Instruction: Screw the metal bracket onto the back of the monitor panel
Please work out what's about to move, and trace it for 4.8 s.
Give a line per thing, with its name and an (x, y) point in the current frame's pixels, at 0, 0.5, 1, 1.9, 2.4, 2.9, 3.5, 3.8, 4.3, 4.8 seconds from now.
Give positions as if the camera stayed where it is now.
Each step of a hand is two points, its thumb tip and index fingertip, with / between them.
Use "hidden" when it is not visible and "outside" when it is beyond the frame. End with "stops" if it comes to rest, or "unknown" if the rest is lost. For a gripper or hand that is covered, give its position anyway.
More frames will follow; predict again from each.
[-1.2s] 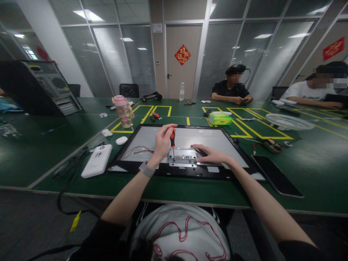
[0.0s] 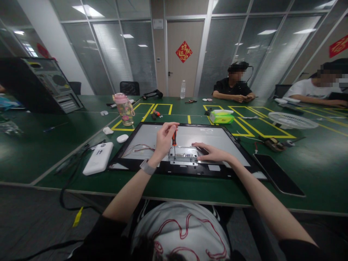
orange and black screwdriver: (174, 141) (173, 141) (174, 141) (174, 141) (174, 142) (175, 142) (175, 141) (175, 142) (177, 141) (185, 143)
left hand: (175, 125)/(178, 125) (176, 127)/(178, 124) (175, 128)/(179, 124) (173, 126)/(178, 124) (177, 129)/(179, 126) (177, 129)/(181, 125) (178, 130)/(179, 124) (174, 128)/(180, 125) (181, 133)/(182, 126) (185, 134)/(183, 127)

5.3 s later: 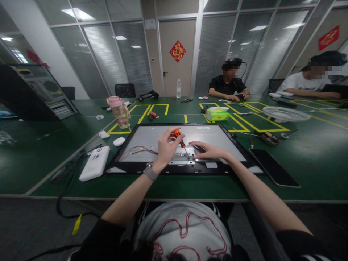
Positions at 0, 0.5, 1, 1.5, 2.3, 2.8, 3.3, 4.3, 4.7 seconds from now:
left hand: (183, 136)/(180, 129) (184, 136)/(181, 129) (188, 139)/(190, 134) (183, 136)/(186, 130) (177, 132)/(181, 126) (178, 132)/(181, 128) (176, 131)/(181, 124) (176, 132)/(182, 126) (180, 133)/(179, 129)

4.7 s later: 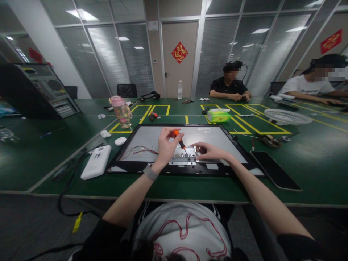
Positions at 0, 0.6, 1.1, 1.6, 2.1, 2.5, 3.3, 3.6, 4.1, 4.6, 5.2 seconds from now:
right hand: (196, 159)/(190, 147) (196, 159)/(191, 147) (196, 159)/(191, 147) (196, 159)/(191, 147) (196, 159)/(191, 147) (196, 158)/(191, 147) (196, 159)/(191, 147) (196, 159)/(191, 147) (196, 159)/(191, 147) (196, 159)/(191, 147) (200, 149)/(198, 144)

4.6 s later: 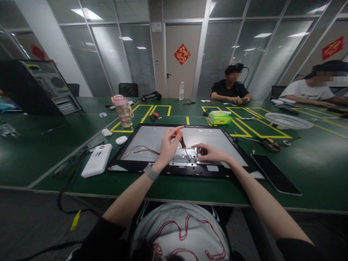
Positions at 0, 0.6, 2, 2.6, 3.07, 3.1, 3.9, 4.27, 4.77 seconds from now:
right hand: (197, 160)/(192, 148) (201, 150)/(199, 146) (195, 161)/(192, 149) (205, 158)/(202, 149) (232, 153)/(239, 150) (232, 153)/(239, 149) (217, 161)/(214, 159) (219, 163)/(214, 159) (264, 167)/(254, 162)

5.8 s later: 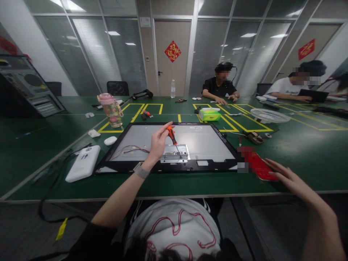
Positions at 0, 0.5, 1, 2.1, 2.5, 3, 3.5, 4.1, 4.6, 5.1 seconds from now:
left hand: (168, 130)/(173, 124) (171, 130)/(174, 126) (171, 130)/(174, 126) (174, 131)/(172, 128) (173, 133)/(175, 125) (173, 131)/(171, 129) (171, 131)/(172, 128) (168, 130)/(171, 126) (173, 132)/(174, 126) (176, 135)/(176, 128)
right hand: (270, 170)/(264, 161) (273, 171)/(264, 162) (272, 171)/(264, 163) (258, 159)/(256, 153) (190, 158)/(183, 145) (184, 158)/(176, 145) stops

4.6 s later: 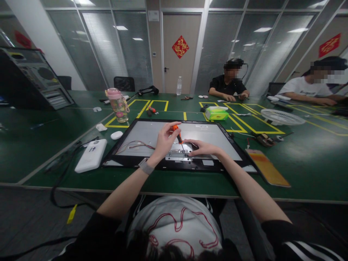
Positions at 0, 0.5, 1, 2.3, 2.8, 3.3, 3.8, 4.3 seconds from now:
orange and black screwdriver: (179, 138) (181, 140) (181, 139) (169, 136) stops
left hand: (179, 129)/(181, 124) (182, 133)/(183, 125) (181, 132)/(183, 123) (174, 127)/(171, 119) (172, 126)/(173, 124) (165, 122)/(171, 121) (166, 123)/(170, 118) (168, 124)/(171, 121)

